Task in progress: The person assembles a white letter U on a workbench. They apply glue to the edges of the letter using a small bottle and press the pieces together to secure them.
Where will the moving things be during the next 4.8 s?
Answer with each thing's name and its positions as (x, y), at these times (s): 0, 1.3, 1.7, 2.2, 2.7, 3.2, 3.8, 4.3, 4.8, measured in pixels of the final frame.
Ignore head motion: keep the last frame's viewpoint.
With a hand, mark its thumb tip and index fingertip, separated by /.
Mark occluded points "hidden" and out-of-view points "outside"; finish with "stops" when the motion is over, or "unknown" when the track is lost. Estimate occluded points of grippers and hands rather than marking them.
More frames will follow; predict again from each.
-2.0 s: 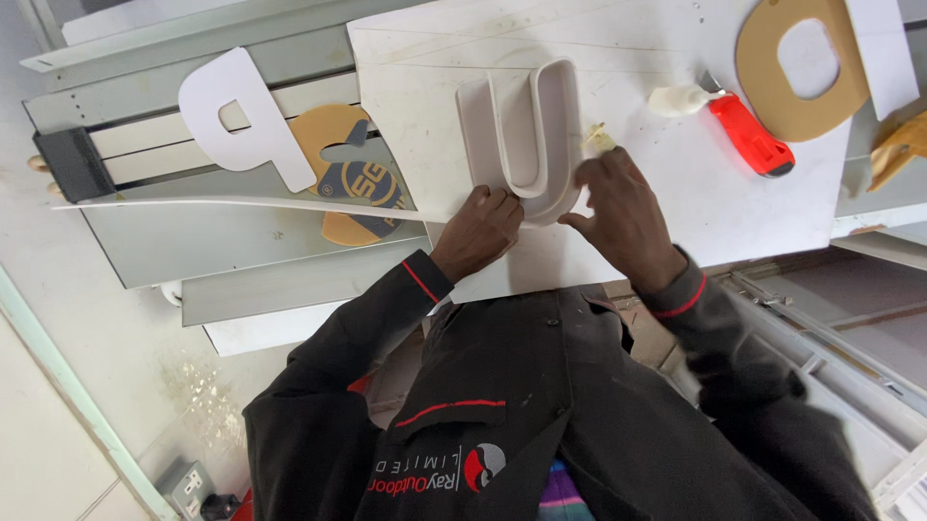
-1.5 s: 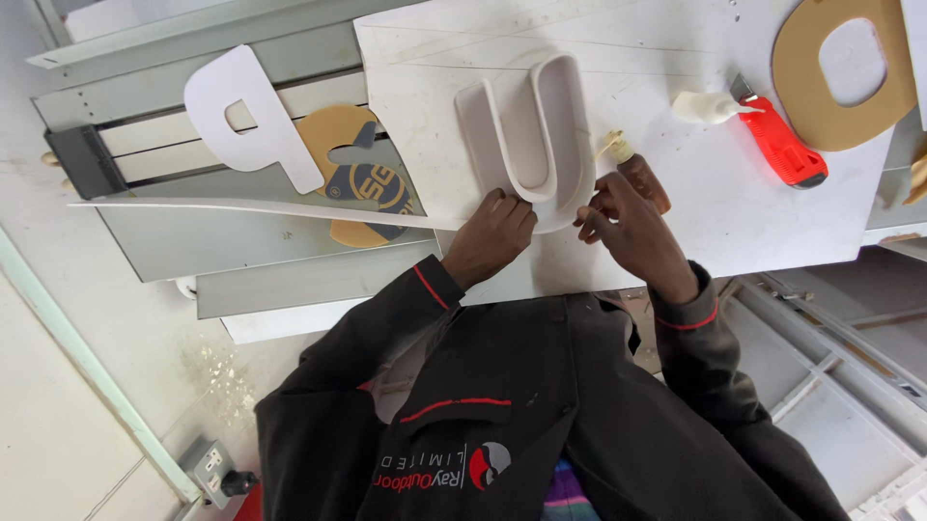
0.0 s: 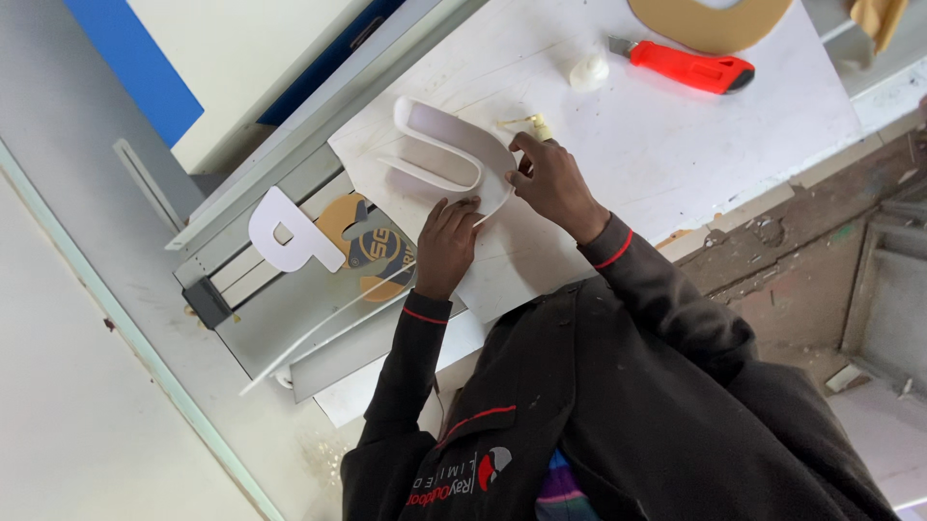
right hand: (514, 182)/(513, 156) (503, 165)/(515, 171) (503, 167)/(518, 172) (497, 162)/(512, 166) (500, 145)/(497, 152) (494, 142)/(486, 148) (508, 141)/(500, 152) (506, 138)/(501, 139) (502, 144)/(504, 139)

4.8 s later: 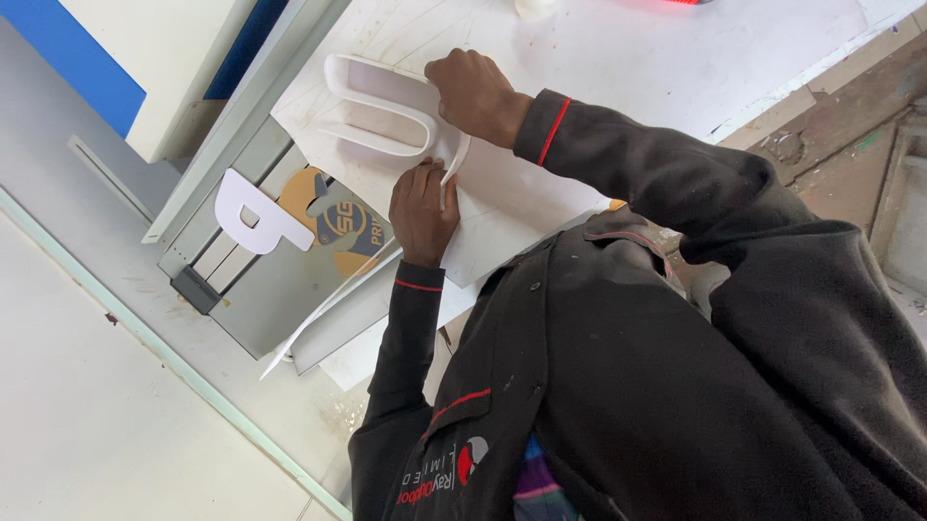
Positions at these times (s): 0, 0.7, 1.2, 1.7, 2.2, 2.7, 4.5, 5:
white letter U with long edging strip: (395, 116) (396, 117) (391, 120) (392, 132) (394, 131) (395, 135) (394, 130) (398, 125)
white glue bottle: (536, 6) (536, 6) hidden hidden hidden hidden (517, 29) (455, 59)
right hand: (447, 101)/(446, 96) (421, 116)/(446, 86) (460, 141)/(465, 154) (512, 142)/(479, 155) (514, 139)/(481, 153) (518, 135)/(482, 149) (485, 39)/(507, 45) (422, 81)/(430, 68)

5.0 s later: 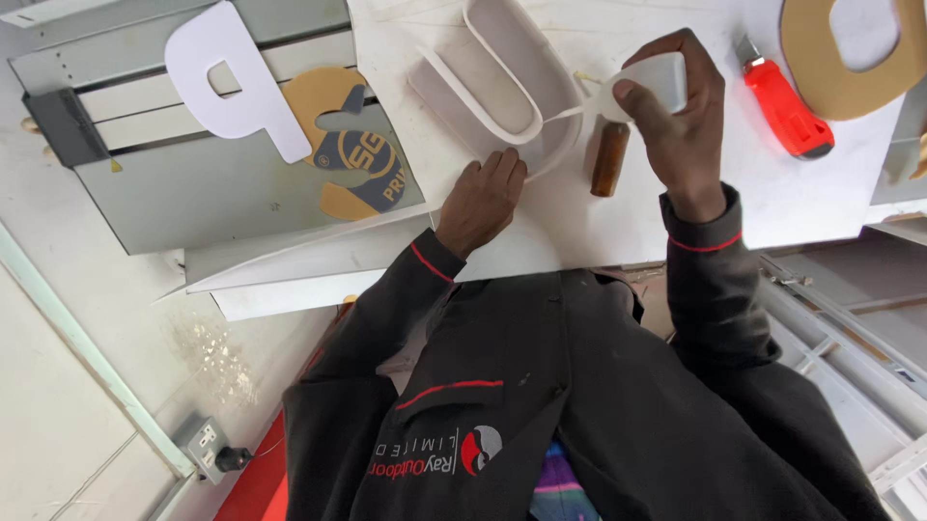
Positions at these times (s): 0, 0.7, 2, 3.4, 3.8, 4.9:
white letter U with long edging strip: (500, 90) (487, 77) (498, 97) (478, 101) (477, 99) (465, 100)
white glue bottle: (647, 87) (657, 104) (698, 139) stops
left hand: (502, 188)/(513, 187) (472, 197)/(464, 205) (487, 192)/(488, 180) (469, 190)/(473, 184) (473, 189)/(475, 185) (480, 190)/(475, 190)
right hand: (622, 95)/(636, 86) (686, 108)/(649, 105) (608, 157)/(624, 140) (530, 109)/(529, 112) (529, 110)/(520, 110) (624, 154)/(651, 154)

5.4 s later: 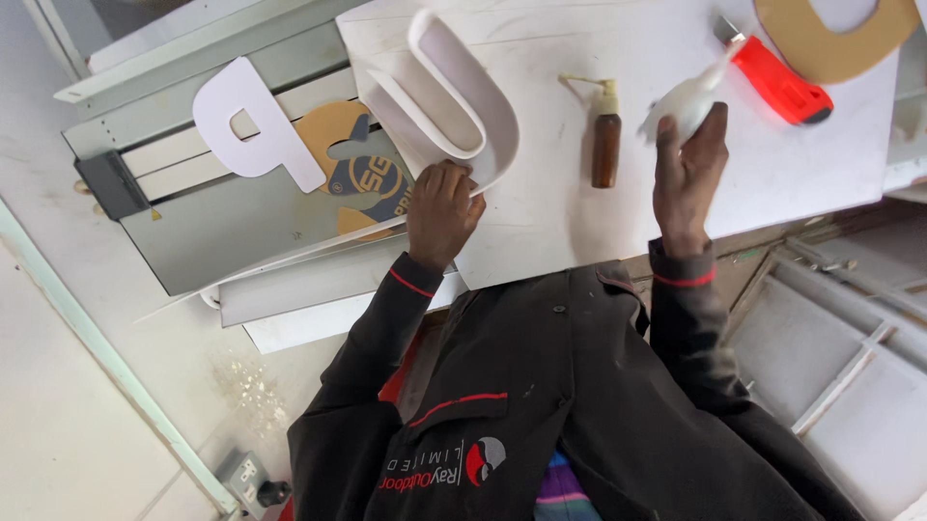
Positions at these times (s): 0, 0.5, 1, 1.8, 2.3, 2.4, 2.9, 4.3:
white glue bottle: (684, 109) (537, 127) (503, 154) (539, 116) (666, 27) stops
brown spray bottle with cream nozzle: (605, 145) (605, 145) (605, 145) (605, 145) (605, 145) (605, 145) (554, 107) (601, 98)
right hand: (666, 125)/(682, 109) (506, 133)/(510, 118) (472, 146)/(480, 137) (499, 122)/(511, 104) (654, 84)/(687, 84) (610, 123)/(639, 124) (509, 119)/(574, 133) (561, 123)/(595, 124)

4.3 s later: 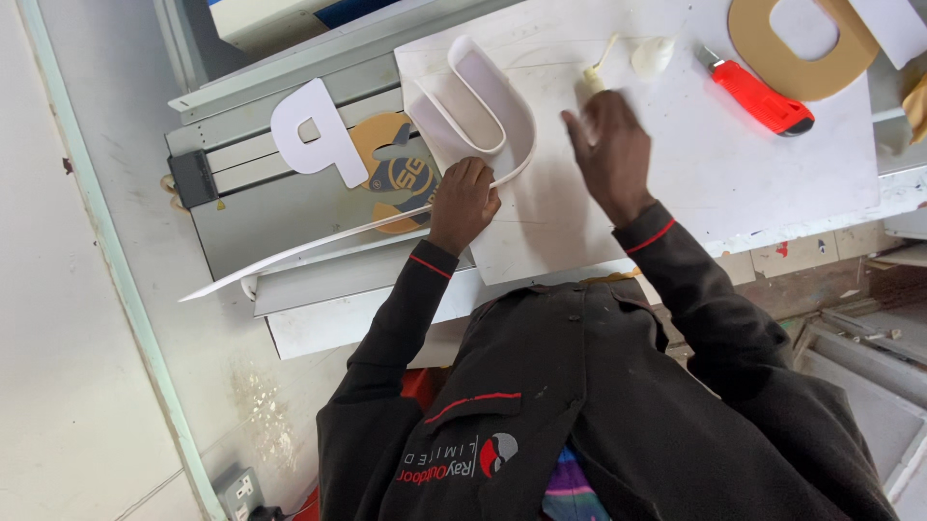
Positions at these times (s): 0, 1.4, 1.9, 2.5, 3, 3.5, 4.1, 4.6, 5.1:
white letter U with long edging strip: (472, 111) (466, 115) (462, 164) (441, 161) (445, 160) (446, 156) stops
brown spray bottle with cream nozzle: (595, 104) (569, 117) stops
left hand: (492, 194)/(489, 189) (496, 203)/(496, 195) (510, 223)/(508, 210) (507, 178)/(501, 164) (495, 213)/(488, 202) (496, 215)/(488, 200) (497, 215)/(490, 201) (497, 185)/(483, 181) (497, 186)/(483, 181)
right hand: (562, 122)/(591, 124) (529, 149)/(549, 167) (514, 160)/(534, 166) (486, 120)/(476, 110) (484, 115)/(456, 92) (481, 120)/(460, 95) (481, 123)/(475, 94) (481, 125)/(473, 99) (483, 132)/(470, 97)

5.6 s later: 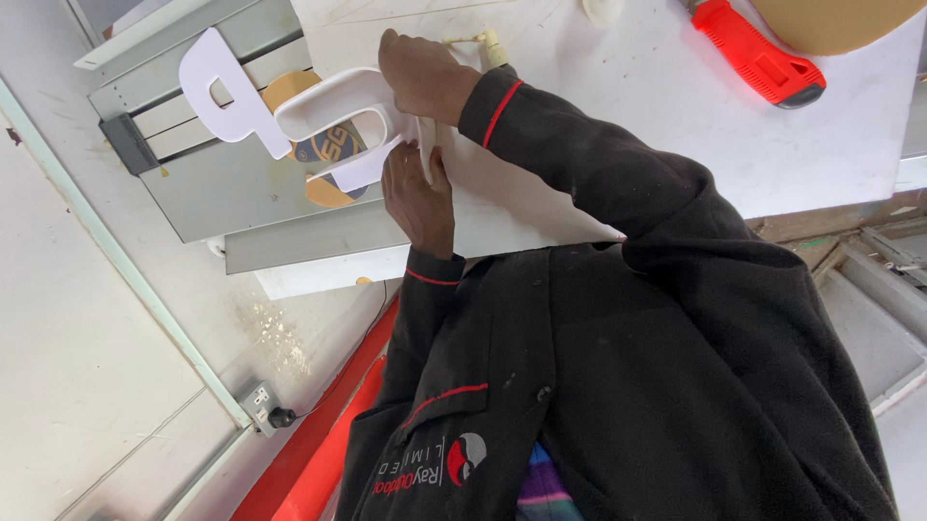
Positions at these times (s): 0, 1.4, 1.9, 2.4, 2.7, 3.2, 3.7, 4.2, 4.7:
white letter U with long edging strip: (355, 129) (347, 127) (346, 130) (350, 152) (350, 148) (324, 141) (333, 185) (357, 188) (349, 192)
left hand: (433, 155)/(420, 152) (432, 155)/(416, 150) (429, 169)/(421, 162) (345, 189)/(307, 170) (324, 188)/(328, 186) (295, 203)/(296, 197) (313, 227)/(312, 227) (330, 230)/(326, 224) (348, 225)/(339, 226)
right hand: (404, 88)/(383, 62) (380, 93)/(395, 73) (390, 133)/(418, 120) (392, 145)/(416, 159) (393, 147)/(420, 162) (413, 171)/(427, 169) (395, 228)/(421, 227) (406, 255)/(435, 247) (399, 247)/(424, 248)

